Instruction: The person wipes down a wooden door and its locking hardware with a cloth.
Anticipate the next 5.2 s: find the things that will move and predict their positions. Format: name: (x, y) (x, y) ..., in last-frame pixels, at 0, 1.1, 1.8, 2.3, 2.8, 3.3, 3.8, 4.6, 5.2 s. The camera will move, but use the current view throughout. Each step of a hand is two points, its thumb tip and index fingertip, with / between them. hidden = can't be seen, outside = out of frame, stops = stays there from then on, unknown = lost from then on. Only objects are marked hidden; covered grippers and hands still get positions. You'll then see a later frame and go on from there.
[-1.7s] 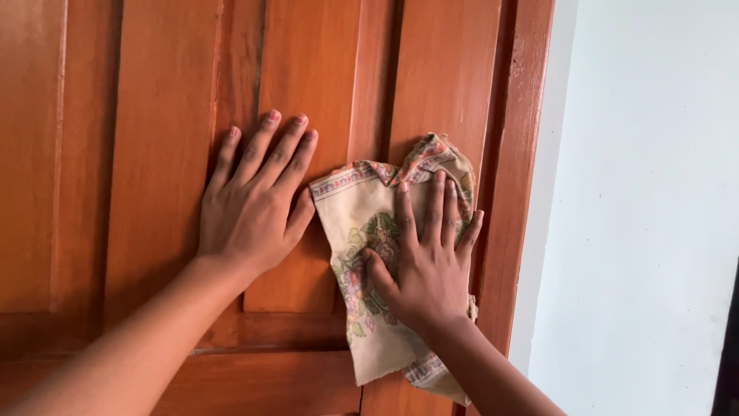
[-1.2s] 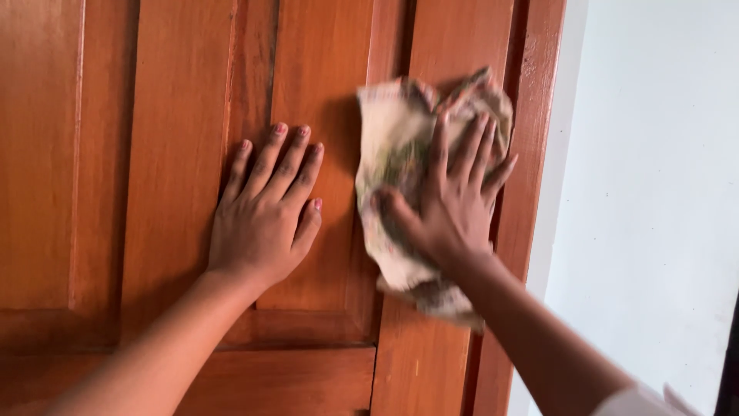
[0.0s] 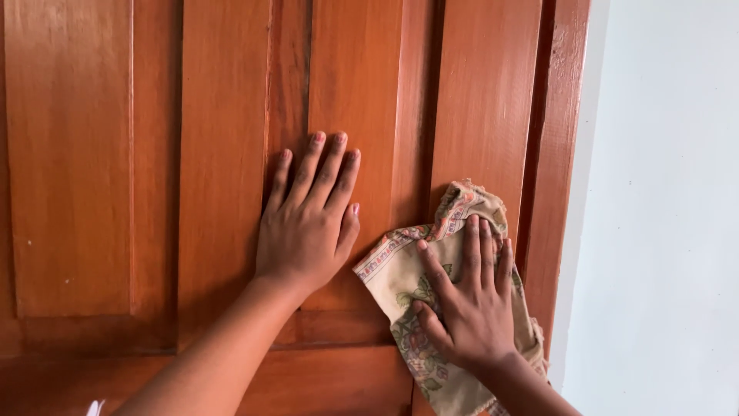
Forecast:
beige floral cloth: (453, 303) (394, 221) (364, 205) (361, 267) (336, 264) (374, 177) (386, 284) (380, 299) (333, 225)
left hand: (354, 207)/(351, 152) (249, 161)/(251, 93) (220, 220)/(202, 143) (218, 217)/(202, 142) (216, 211)/(214, 148) (215, 211)/(213, 145) (217, 212)/(213, 147) (206, 204)/(218, 155) (198, 207)/(212, 156)
right hand: (418, 299)/(424, 236) (362, 217)/(326, 159) (318, 203)/(314, 143) (305, 292)/(279, 239) (297, 273)/(289, 206) (346, 175)/(343, 103) (369, 295)/(313, 263) (334, 325)/(285, 278) (284, 233)/(301, 156)

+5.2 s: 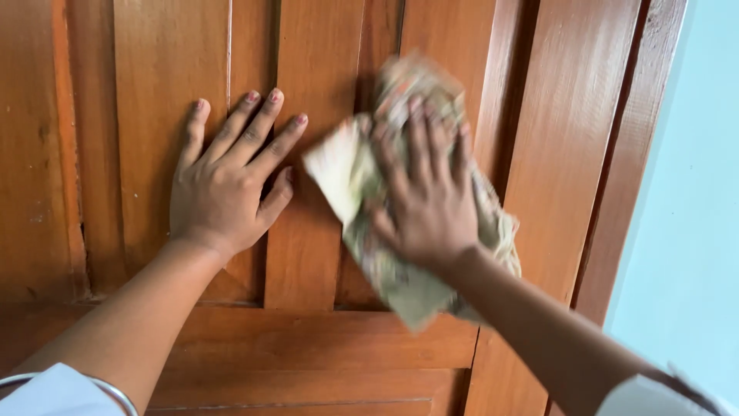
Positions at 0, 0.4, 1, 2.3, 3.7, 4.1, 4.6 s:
beige floral cloth: (410, 194) (448, 236) (429, 253) (448, 226) (305, 218) (278, 205) (278, 213)
left hand: (285, 170)/(301, 120) (281, 162)/(296, 108) (284, 164)/(300, 111) (285, 166)/(301, 114) (232, 134)/(229, 115) (348, 196)/(326, 121) (366, 204)/(342, 138)
right hand: (361, 200)/(381, 124) (401, 237)/(371, 190) (375, 261)/(360, 204) (420, 184)/(451, 124) (271, 198)/(285, 105) (288, 181)/(293, 114) (388, 193)/(387, 140)

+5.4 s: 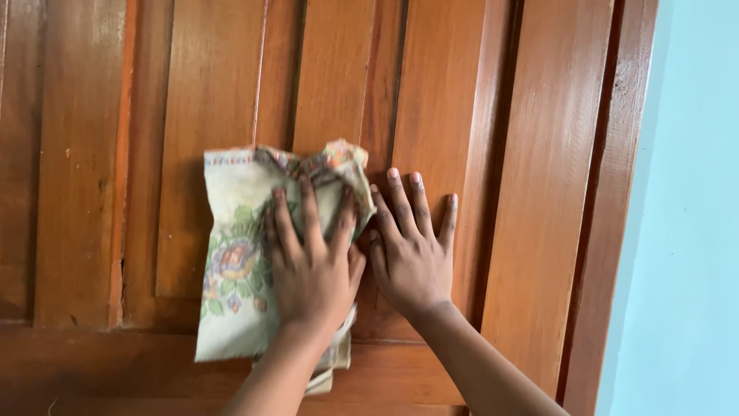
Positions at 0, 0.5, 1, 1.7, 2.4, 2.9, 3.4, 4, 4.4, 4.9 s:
beige floral cloth: (283, 260) (281, 226) (259, 325) (271, 248) (112, 254) (99, 237) (72, 253) (67, 255) (51, 222) (46, 251)
left hand: (358, 251)/(347, 193) (357, 208)/(339, 155) (330, 321)/(327, 269) (347, 231)/(340, 177) (191, 224)/(181, 173) (186, 220)/(180, 167) (146, 239)/(138, 185) (145, 241)/(141, 187) (133, 217)/(131, 160) (128, 238)/(125, 185)
right hand: (375, 236)/(377, 186) (370, 234)/(369, 187) (371, 234)/(369, 186) (368, 237)/(369, 189) (369, 237)/(368, 186) (189, 221)/(195, 142) (183, 218)/(203, 155) (174, 224)/(205, 162) (167, 226)/(203, 162) (159, 228)/(194, 162)

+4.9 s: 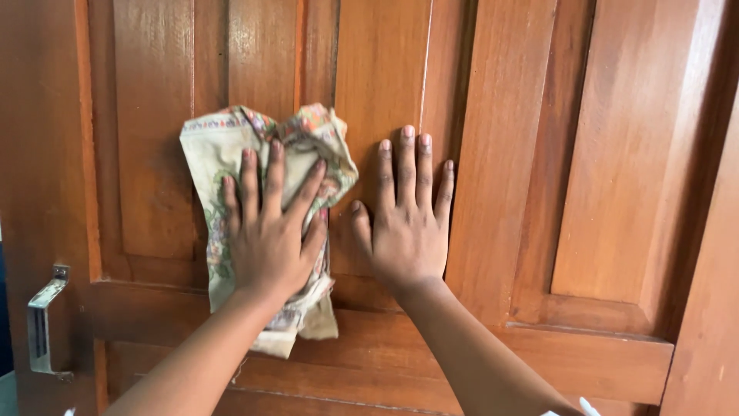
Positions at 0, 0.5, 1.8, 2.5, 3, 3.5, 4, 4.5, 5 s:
beige floral cloth: (268, 225) (273, 229) (289, 220) (297, 227) (344, 253) (377, 168) (376, 46) outside outside
left hand: (323, 213)/(323, 165) (324, 209)/(321, 159) (333, 205)/(339, 157) (349, 210)/(348, 164) (410, 232)/(413, 198) (444, 149)/(451, 100) outside outside outside
right hand: (358, 204)/(389, 140) (349, 212)/(381, 147) (376, 211)/(402, 148) (382, 211)/(408, 148) (444, 202)/(432, 182) (458, 226)/(446, 189) (358, 43)/outside outside outside

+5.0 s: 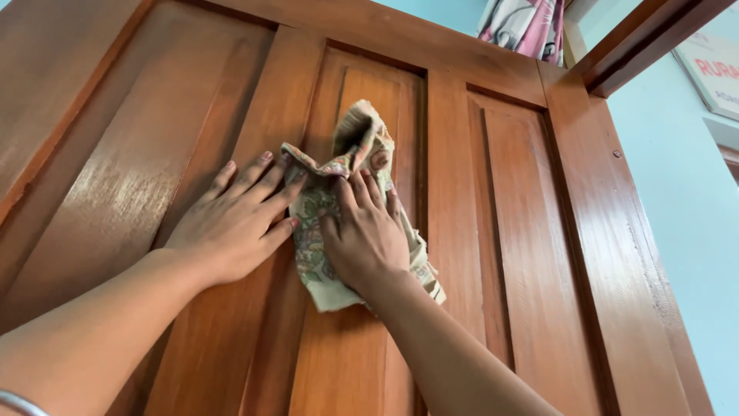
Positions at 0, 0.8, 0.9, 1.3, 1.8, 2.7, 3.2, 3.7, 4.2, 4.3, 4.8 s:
beige floral cloth: (352, 214) (386, 244) (410, 242) (482, 251) (493, 228) (520, 251) (486, 280) (485, 275) (405, 305) (403, 279) (354, 282)
left hand: (290, 224)/(296, 178) (307, 230)/(284, 182) (308, 233)/(282, 180) (386, 210)/(357, 159) (448, 222)/(424, 178) (443, 216)/(423, 171) (420, 250)/(417, 213) (375, 263)/(373, 226) (318, 287)/(315, 239) (300, 288)/(305, 232) (209, 307)/(215, 244)
right hand: (322, 214)/(343, 175) (356, 241)/(374, 205) (389, 239)/(412, 199) (455, 233)/(483, 188) (472, 219)/(480, 181) (489, 245)/(495, 203) (456, 276)/(459, 231) (449, 272)/(455, 227) (369, 335)/(349, 285) (357, 308)/(338, 255) (303, 320)/(287, 259)

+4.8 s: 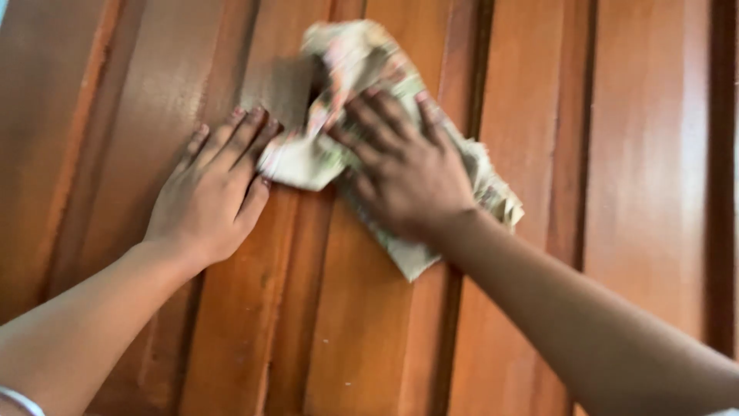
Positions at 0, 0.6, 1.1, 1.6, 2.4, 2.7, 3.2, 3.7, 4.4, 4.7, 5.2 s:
beige floral cloth: (387, 150) (307, 157) (305, 149) (338, 173) (279, 235) (283, 233) (258, 304) (257, 295) (258, 278) (253, 335) (235, 387)
left hand: (264, 174)/(263, 122) (214, 209)/(200, 171) (187, 205)/(170, 150) (197, 208)/(179, 153) (189, 236)/(169, 179) (182, 235)/(165, 178) (157, 262)/(137, 201) (108, 270)/(92, 205) (99, 303)/(87, 229) (68, 345)/(75, 281) (55, 358)/(74, 294)
right hand: (338, 183)/(323, 131) (259, 170)/(255, 120) (265, 152)/(261, 100) (281, 173)/(303, 141) (238, 279)/(241, 215) (237, 294)/(228, 230) (213, 338)/(223, 271) (199, 325)/(238, 250) (207, 282)/(254, 224) (208, 322)/(263, 277) (212, 367)/(260, 319)

